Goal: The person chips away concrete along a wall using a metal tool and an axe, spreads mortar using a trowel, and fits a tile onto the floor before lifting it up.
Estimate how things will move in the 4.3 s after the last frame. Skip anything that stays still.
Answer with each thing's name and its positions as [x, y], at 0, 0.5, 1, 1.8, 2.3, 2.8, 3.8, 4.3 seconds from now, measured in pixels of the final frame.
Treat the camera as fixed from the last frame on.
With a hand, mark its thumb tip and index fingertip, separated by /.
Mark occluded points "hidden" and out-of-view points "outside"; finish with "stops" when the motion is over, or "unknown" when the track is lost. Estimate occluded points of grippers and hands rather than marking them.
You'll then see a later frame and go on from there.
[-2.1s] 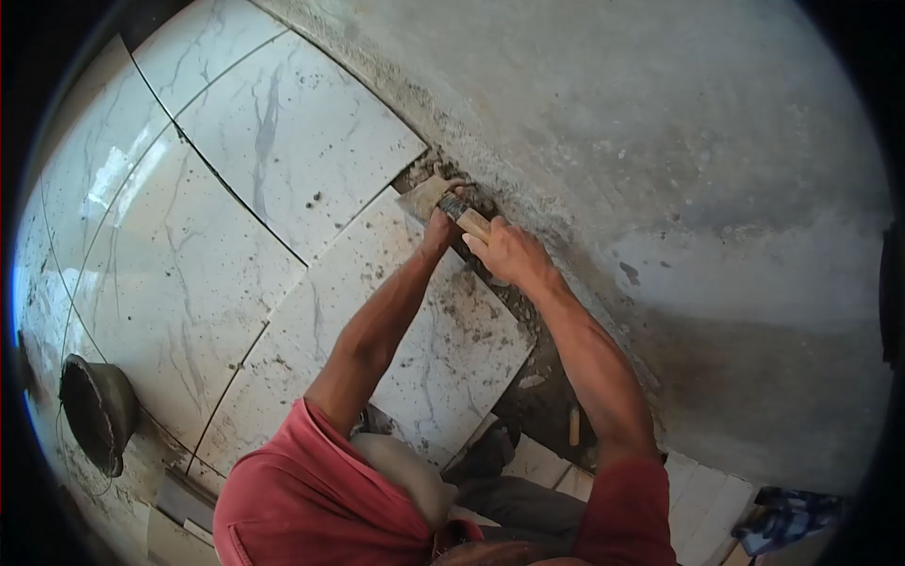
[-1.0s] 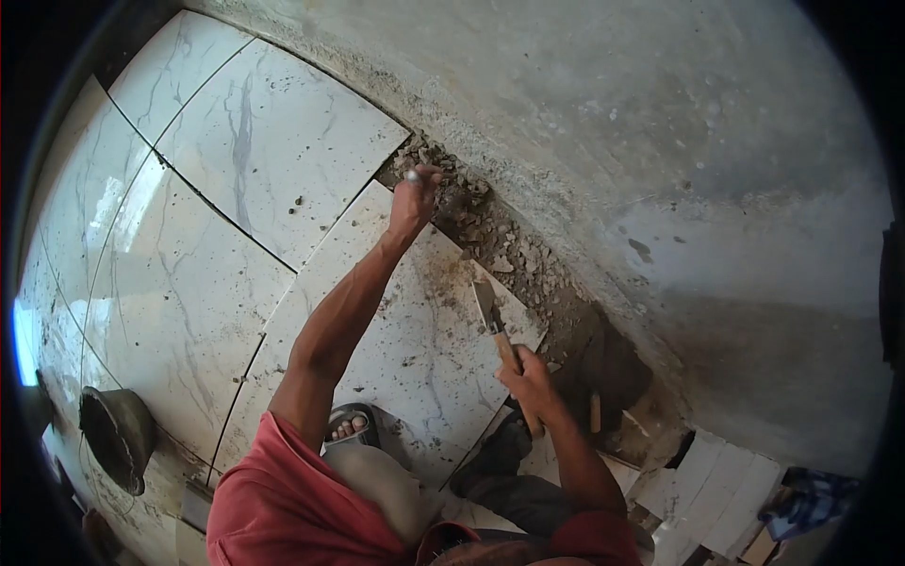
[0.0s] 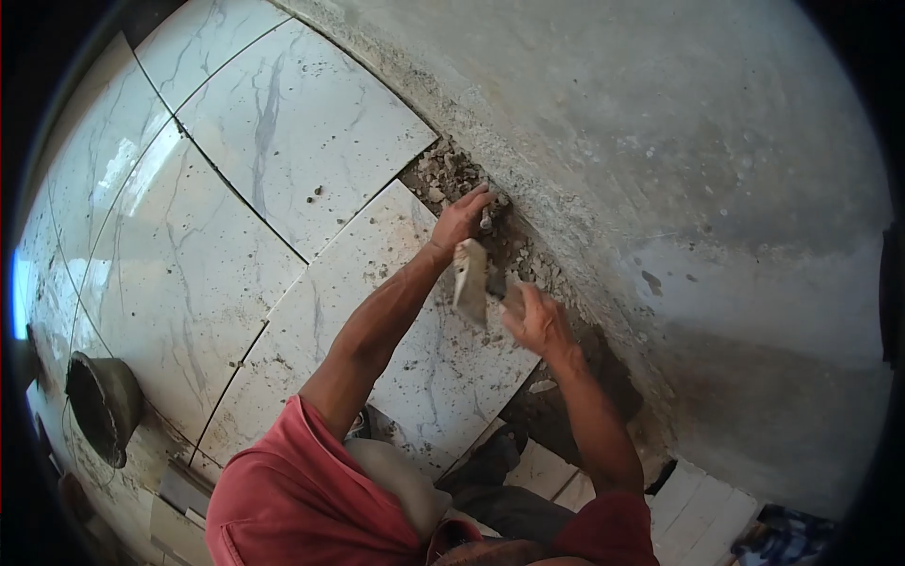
axe with wooden handle: [501, 289] [497, 283] [501, 340] [521, 327] [530, 318] [469, 250] [455, 217] [397, 258]
thin metal chisel: [486, 209] [482, 215] [485, 214] [467, 186] [468, 186] [466, 192] [459, 182] [464, 187]
left hand: [481, 215]/[494, 196] [480, 219]/[491, 200] [476, 213]/[492, 195] [473, 187]/[475, 178] [480, 187]/[479, 181] [479, 192]/[483, 185] [472, 181]/[475, 175] [478, 184]/[480, 178]
right hand: [507, 311]/[519, 286] [510, 303]/[520, 286] [501, 317]/[507, 296] [516, 339]/[522, 325] [513, 335]/[525, 323] [477, 287]/[495, 252] [464, 254]/[490, 241] [426, 281]/[454, 256]

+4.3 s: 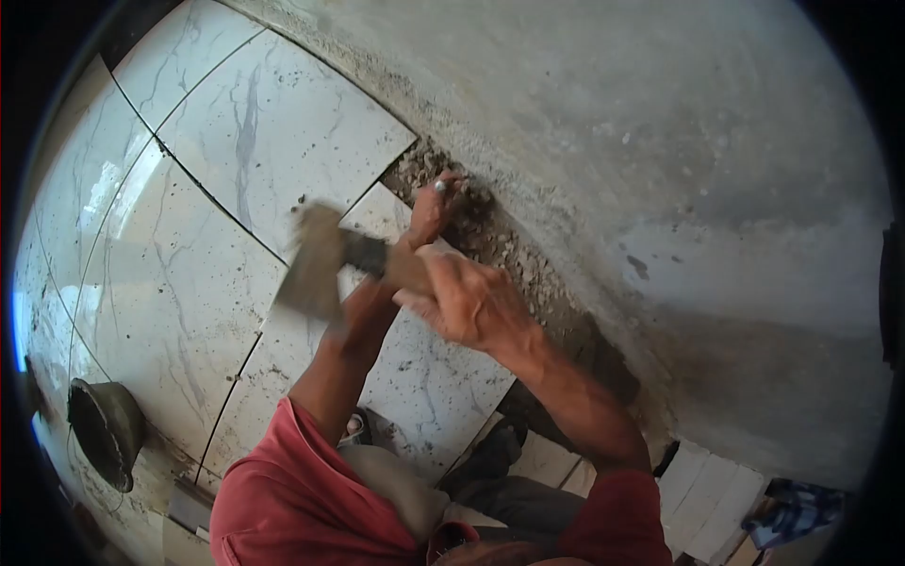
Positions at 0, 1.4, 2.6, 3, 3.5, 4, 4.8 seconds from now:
axe with wooden handle: [382, 260] [426, 243] [415, 305] [453, 295] [491, 339] [486, 324] [506, 275]
thin metal chisel: [445, 185] [451, 180] [457, 179] [433, 190] [443, 202] [474, 216] [490, 228]
left hand: [458, 182]/[460, 176] [463, 186]/[462, 179] [465, 179]/[470, 179] [449, 191]/[449, 187] [461, 198]/[460, 193] [487, 214]/[489, 204] [491, 229]/[499, 208]
right hand: [412, 280]/[438, 254] [437, 283]/[466, 280] [440, 306]/[465, 267] [459, 329]/[464, 306] [487, 367]/[488, 369] [492, 353]/[507, 339] [510, 303]/[529, 289]

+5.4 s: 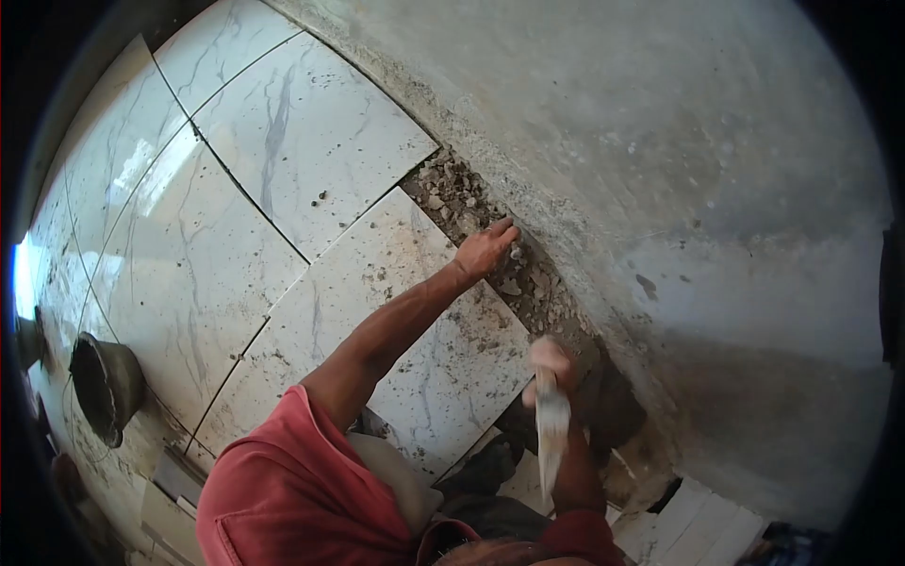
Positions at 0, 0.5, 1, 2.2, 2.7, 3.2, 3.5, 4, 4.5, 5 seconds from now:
axe with wooden handle: [550, 400] [584, 361] [559, 389] [546, 403] [544, 357] [555, 310] [550, 298] [572, 331] [572, 364] [563, 402]
thin metal chisel: [513, 245] [505, 240] [504, 221] [515, 249] [517, 251] [515, 240] [523, 244] [522, 252] [517, 245] [519, 244]
left hand: [501, 247]/[514, 234] [498, 243]/[508, 233] [522, 224]/[517, 224] [514, 256]/[526, 237] [514, 256]/[530, 239] [506, 260]/[519, 242] [515, 254]/[530, 240] [519, 253]/[529, 240] [522, 245]/[527, 234] [511, 251]/[525, 240]
right hand: [522, 355]/[527, 341] [575, 369]/[582, 353] [555, 404]/[548, 396] [560, 387]/[565, 367] [550, 355]/[555, 339] [565, 329]/[571, 319] [559, 316]/[566, 313] [573, 346]/[577, 334] [574, 381]/[580, 355] [567, 369]/[571, 351]

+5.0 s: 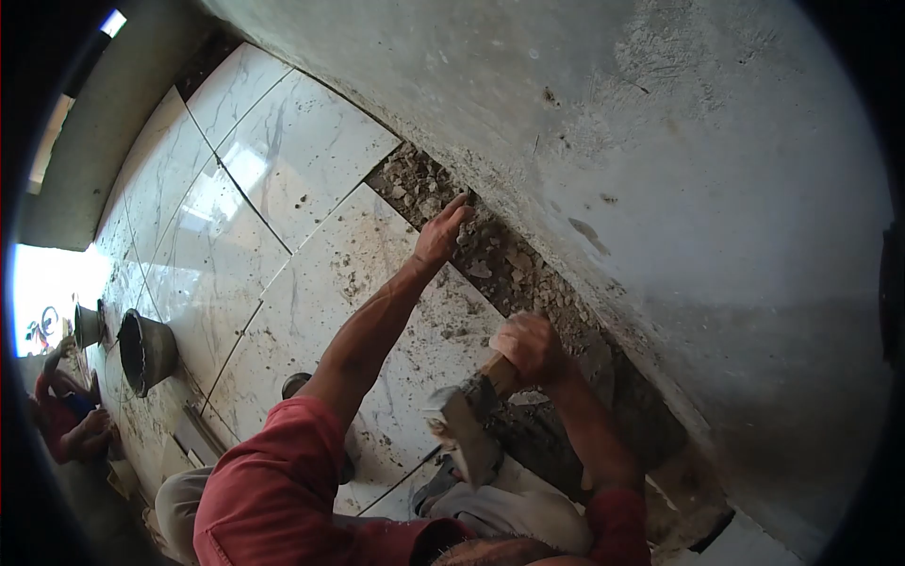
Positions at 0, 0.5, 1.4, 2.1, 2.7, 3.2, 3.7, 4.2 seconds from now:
axe with wooden handle: [484, 391] [471, 264] [396, 371] [404, 363] [459, 266] [410, 394] [470, 258] [515, 359]
thin metal chisel: [464, 216] [454, 209] [448, 223] [450, 223] [451, 214] [452, 218] [446, 208] [440, 197]
left hand: [457, 226]/[470, 212] [461, 231]/[464, 199] [454, 218]/[458, 198] [458, 230]/[458, 211] [458, 229]/[462, 200] [457, 217]/[460, 199] [453, 203]/[459, 197] [450, 199]/[451, 195]
right hand: [490, 349]/[499, 328] [485, 293]/[510, 289] [423, 359]/[448, 328] [436, 344]/[452, 331] [473, 293]/[497, 289] [432, 364]/[453, 336] [473, 293]/[499, 285] [499, 387]/[499, 382]

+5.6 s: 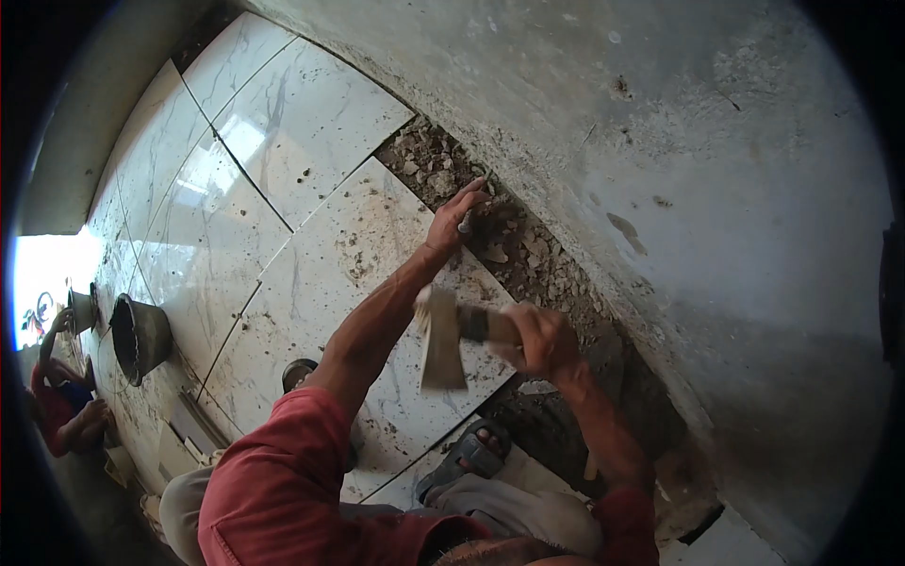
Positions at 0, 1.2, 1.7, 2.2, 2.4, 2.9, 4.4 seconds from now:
axe with wooden handle: [484, 325] [492, 377] [529, 256] [509, 370] [532, 278] [523, 319] [536, 363]
thin metal chisel: [471, 214] [489, 213] [492, 209] [496, 209] [502, 201] [489, 199] [475, 208]
left hand: [477, 228]/[486, 199] [492, 215]/[495, 192] [492, 213]/[504, 196] [490, 206]/[500, 195] [496, 204]/[506, 192] [496, 202]/[500, 187] [468, 200]/[481, 192]
right hand: [492, 339]/[511, 308] [504, 362]/[515, 325] [530, 284]/[550, 278] [515, 360]/[524, 314] [537, 289]/[554, 282] [525, 343]/[529, 334] [519, 378]/[524, 369]

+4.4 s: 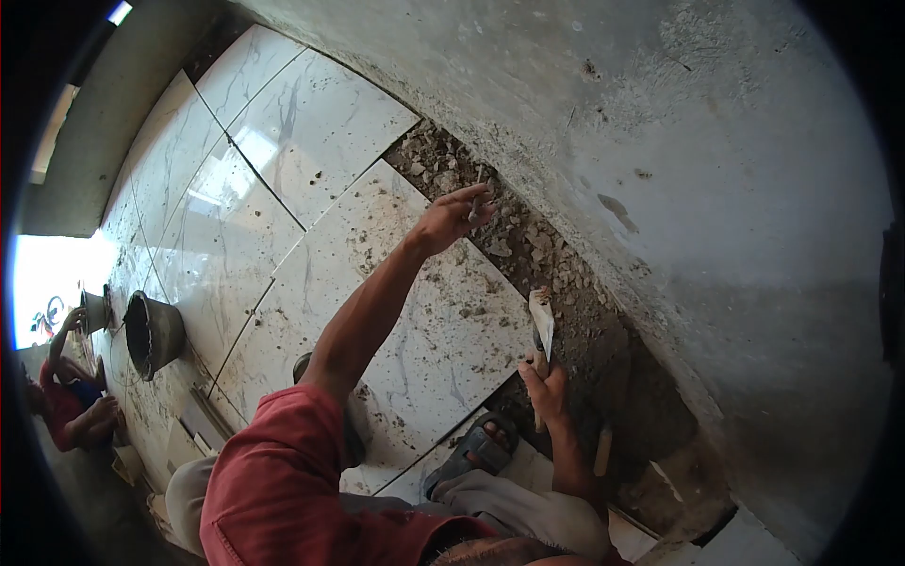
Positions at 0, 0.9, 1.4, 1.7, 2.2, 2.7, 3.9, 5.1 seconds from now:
axe with wooden handle: [540, 351] [508, 348] [487, 245] [472, 267] [467, 245] [466, 299] [477, 246] [389, 358]
thin metal chisel: [478, 202] [469, 189] [471, 182] [473, 197] [473, 187] [466, 191] [468, 188] [461, 190]
right hand: [523, 366]/[529, 358] [497, 367]/[512, 351] [500, 263]/[525, 237] [475, 282]/[497, 261] [474, 269]/[505, 257] [461, 323]/[485, 289] [483, 272]/[511, 264] [418, 359]/[428, 319]

